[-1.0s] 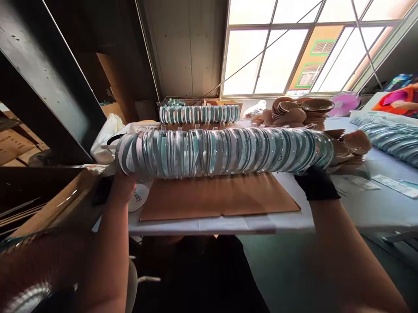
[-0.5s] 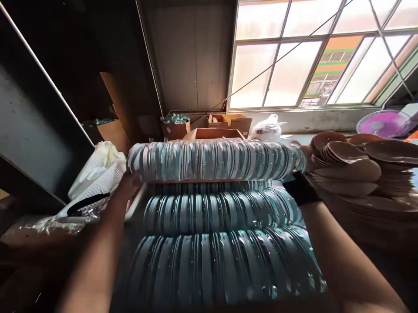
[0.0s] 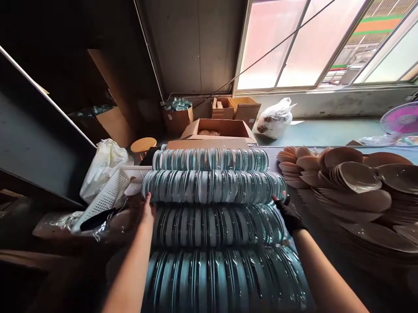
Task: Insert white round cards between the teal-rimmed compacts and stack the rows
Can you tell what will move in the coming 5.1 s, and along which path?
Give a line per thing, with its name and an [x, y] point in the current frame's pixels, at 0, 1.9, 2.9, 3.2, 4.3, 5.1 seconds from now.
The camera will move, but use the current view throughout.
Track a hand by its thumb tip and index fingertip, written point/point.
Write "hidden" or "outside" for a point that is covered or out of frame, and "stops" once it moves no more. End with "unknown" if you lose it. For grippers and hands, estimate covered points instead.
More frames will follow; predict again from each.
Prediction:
row of teal-rimmed compacts: [214, 187] [211, 177] [214, 164] [214, 162] [211, 163] [209, 154]
brown cardboard sheet: hidden [215, 194] [213, 183] [212, 179] stops
left hand: [149, 193]/[150, 189] [176, 189]/[177, 190] [172, 196]/[162, 194] [159, 183]/[144, 181] [164, 155]/[159, 145] [180, 167]/[180, 157]
right hand: [274, 196]/[279, 191] [207, 189]/[204, 179] [200, 173]/[195, 165] [216, 164]/[221, 152] [265, 149]/[267, 143] [245, 164]/[254, 153]

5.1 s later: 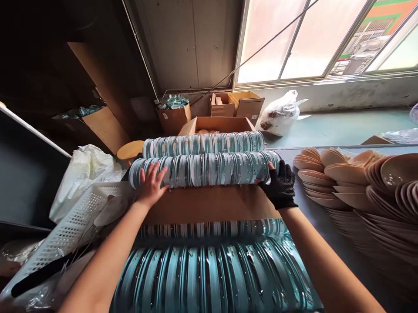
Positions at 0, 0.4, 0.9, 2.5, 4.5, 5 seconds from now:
brown cardboard sheet: [209, 204] [211, 205] [207, 211] [209, 207] [184, 312] [184, 312]
left hand: [168, 185]/[167, 171] [195, 221]/[203, 212] [194, 226]/[201, 223] [142, 191]/[129, 182] outside outside
right hand: [256, 179]/[268, 164] [223, 196]/[222, 181] [209, 200]/[202, 190] unknown

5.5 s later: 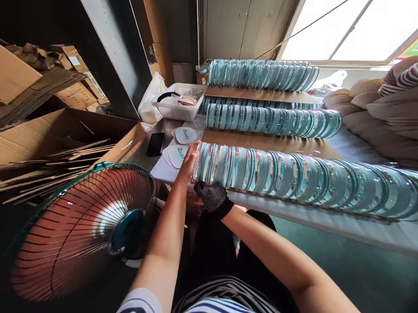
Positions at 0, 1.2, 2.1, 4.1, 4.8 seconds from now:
row of teal-rimmed compacts: [281, 177] [298, 178] [287, 177] [295, 178] [297, 178]
left hand: [197, 150]/[200, 143] [219, 157]/[221, 147] [235, 164]/[236, 152] [259, 169]/[258, 154] [257, 166]/[256, 154]

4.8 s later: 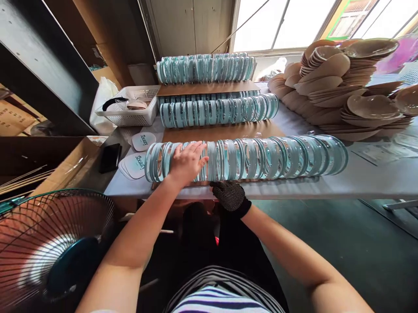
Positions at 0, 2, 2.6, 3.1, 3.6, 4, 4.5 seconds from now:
row of teal-rimmed compacts: [243, 160] [236, 160] [234, 160] [227, 164] [231, 161] [232, 161] [229, 163]
left hand: [207, 158]/[206, 146] [246, 164]/[244, 145] [247, 164]/[245, 145] [245, 165]/[245, 146] [245, 164]/[245, 147] [246, 164]/[246, 147] [268, 163]/[263, 144]

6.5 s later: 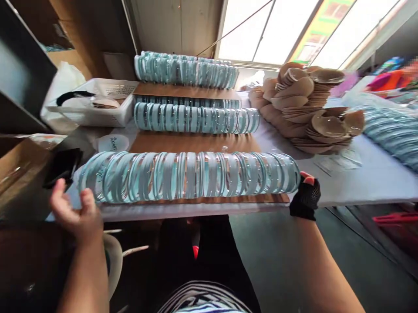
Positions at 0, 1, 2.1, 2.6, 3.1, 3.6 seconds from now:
left hand: [89, 190]/[61, 176] [249, 172]/[242, 154] [268, 179]/[261, 156] [268, 178]/[262, 157] [268, 175]/[262, 154] [280, 182]/[278, 159]
right hand: [312, 176]/[298, 170] [249, 154]/[242, 153] [257, 154]/[248, 154] [277, 169]/[269, 167] [274, 199]/[266, 194] [275, 154]/[264, 154]

